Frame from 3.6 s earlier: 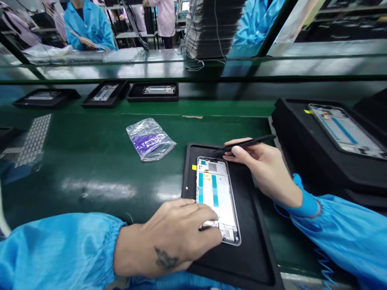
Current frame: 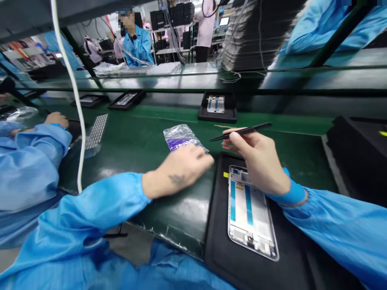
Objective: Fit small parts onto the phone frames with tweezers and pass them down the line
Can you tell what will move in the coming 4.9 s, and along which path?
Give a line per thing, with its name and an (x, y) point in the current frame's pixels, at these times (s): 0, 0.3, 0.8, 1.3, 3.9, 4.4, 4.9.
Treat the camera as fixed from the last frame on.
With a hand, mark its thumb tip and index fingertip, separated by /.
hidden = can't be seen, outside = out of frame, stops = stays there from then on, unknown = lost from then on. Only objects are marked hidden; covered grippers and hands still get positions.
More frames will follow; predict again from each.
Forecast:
black tweezers: (241, 132) (213, 155) hidden hidden (326, 182) (277, 171) (264, 167)
left hand: (208, 169)/(206, 170) (183, 154)/(189, 155) (181, 149)/(184, 151) (181, 151)/(185, 155) (206, 167)/(207, 170) (223, 179)/(232, 182) (228, 180)/(234, 180)
right hand: (226, 133)/(221, 133) (206, 157)/(195, 152) (206, 165)/(196, 165) (207, 165)/(196, 166) (294, 177)/(281, 179) (254, 175)/(247, 174) (247, 172)/(242, 173)

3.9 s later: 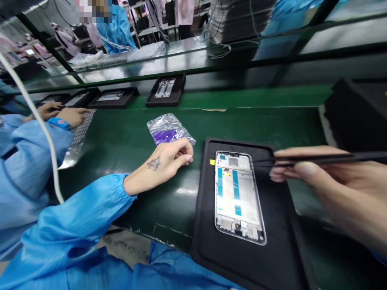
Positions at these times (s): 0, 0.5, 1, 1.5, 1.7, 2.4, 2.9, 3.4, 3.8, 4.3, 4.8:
black tweezers: (323, 160) (265, 154) (251, 150) (251, 151) (262, 152) (273, 154) (267, 156) (268, 156) (266, 155) (280, 149) (270, 137)
left hand: (192, 157)/(193, 160) (211, 167)/(221, 169) (216, 168)/(222, 168) (215, 167)/(222, 169) (215, 164)/(223, 166) (224, 163)/(221, 162) (226, 166)/(222, 164) (223, 167)/(225, 163) (224, 167)/(230, 158) (226, 169)/(227, 153) (240, 237)/(228, 236)
right hand: (286, 158)/(273, 160) (241, 160)/(234, 160) (231, 159)/(228, 159) (231, 160)/(228, 159) (241, 157)/(234, 157) (247, 155)/(239, 154) (242, 159)/(234, 162) (242, 159)/(236, 163) (244, 156)/(233, 152) (257, 150)/(249, 148) (247, 143)/(242, 141)

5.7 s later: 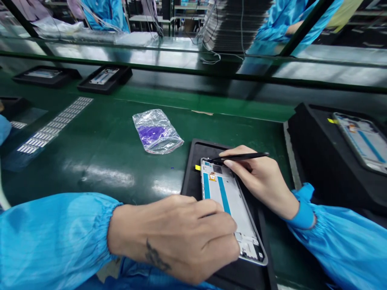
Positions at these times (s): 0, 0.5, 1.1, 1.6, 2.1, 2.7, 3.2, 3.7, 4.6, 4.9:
black tweezers: (239, 157) (238, 156) (238, 151) (273, 146) (376, 159) outside outside (348, 234) (268, 172) (269, 171)
black tray with phone frame: (230, 205) (227, 205) (228, 207) (225, 205) (236, 178) (218, 89) (194, 82) stops
left hand: (229, 252)/(213, 247) (228, 250)/(214, 248) (228, 251)/(213, 247) (213, 235)/(202, 230) (203, 211)/(202, 208) (200, 108)/(202, 102) (273, 140)/(268, 142) (165, 162)/(166, 167) (174, 162)/(171, 168) (192, 162)/(190, 163)
right hand: (226, 159)/(220, 158) (225, 159)/(218, 157) (224, 155)/(220, 154) (250, 148)/(244, 145) (327, 153)/(313, 145) (352, 237)/(359, 232) (353, 274)/(364, 268) unknown

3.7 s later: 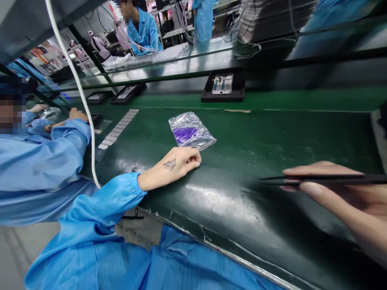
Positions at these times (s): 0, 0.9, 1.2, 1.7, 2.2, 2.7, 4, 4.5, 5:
black tweezers: outside (328, 173) (330, 173) (293, 165) (282, 164) (296, 159) (313, 172) (315, 174) (319, 175)
left hand: (198, 161)/(199, 166) (207, 162)/(205, 167) (226, 162)/(224, 162) (230, 174)/(241, 180) (232, 174)/(247, 177) (236, 173)/(249, 178) (253, 167)/(256, 164) stops

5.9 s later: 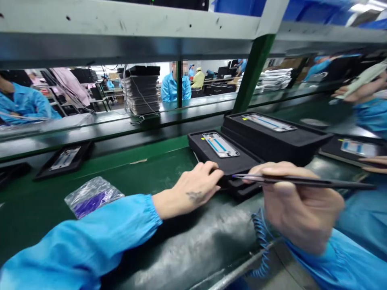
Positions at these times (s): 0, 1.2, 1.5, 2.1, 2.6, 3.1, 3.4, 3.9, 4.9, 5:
black tweezers: (302, 181) (163, 171) (172, 169) (173, 173) (174, 177) (173, 177) (171, 175) (166, 174) (164, 186) (164, 189)
black tray with phone frame: (221, 150) (125, 243) (122, 230) (124, 222) (123, 222) (126, 222) (142, 225) (122, 225) (105, 219) (105, 218)
left hand: (215, 187)/(220, 180) outside outside outside outside outside (159, 284)/(150, 285) (152, 280)/(150, 282) (142, 289)/(126, 288) (141, 289)/(125, 289)
right hand: (270, 179)/(264, 171) (154, 179)/(155, 179) (164, 176)/(164, 176) (164, 181)/(162, 181) (166, 183)/(162, 182) (165, 183)/(160, 181) (162, 181)/(160, 179) (156, 184)/(154, 184) (157, 194)/(151, 193) (157, 195)/(151, 194)

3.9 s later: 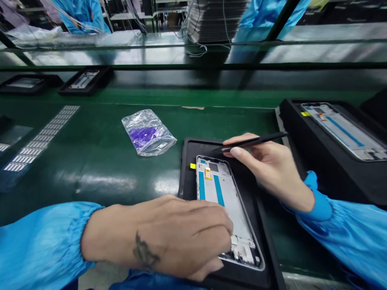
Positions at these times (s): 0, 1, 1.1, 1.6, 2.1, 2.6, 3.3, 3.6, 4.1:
black tweezers: (253, 142) (242, 156) (240, 159) (241, 161) (242, 162) (241, 158) (243, 158) (244, 154) (241, 157)
left hand: (221, 256)/(211, 249) (212, 262)/(197, 253) (212, 262)/(197, 254) (216, 269)/(194, 254) (216, 264)/(194, 253) (218, 265)/(195, 253) (215, 266)/(195, 255) (214, 265)/(194, 252) (213, 267)/(193, 256)
right hand: (230, 148)/(223, 146) (226, 160)/(217, 156) (225, 161)/(216, 157) (224, 164)/(217, 157) (227, 163)/(219, 157) (225, 161)/(218, 156) stops

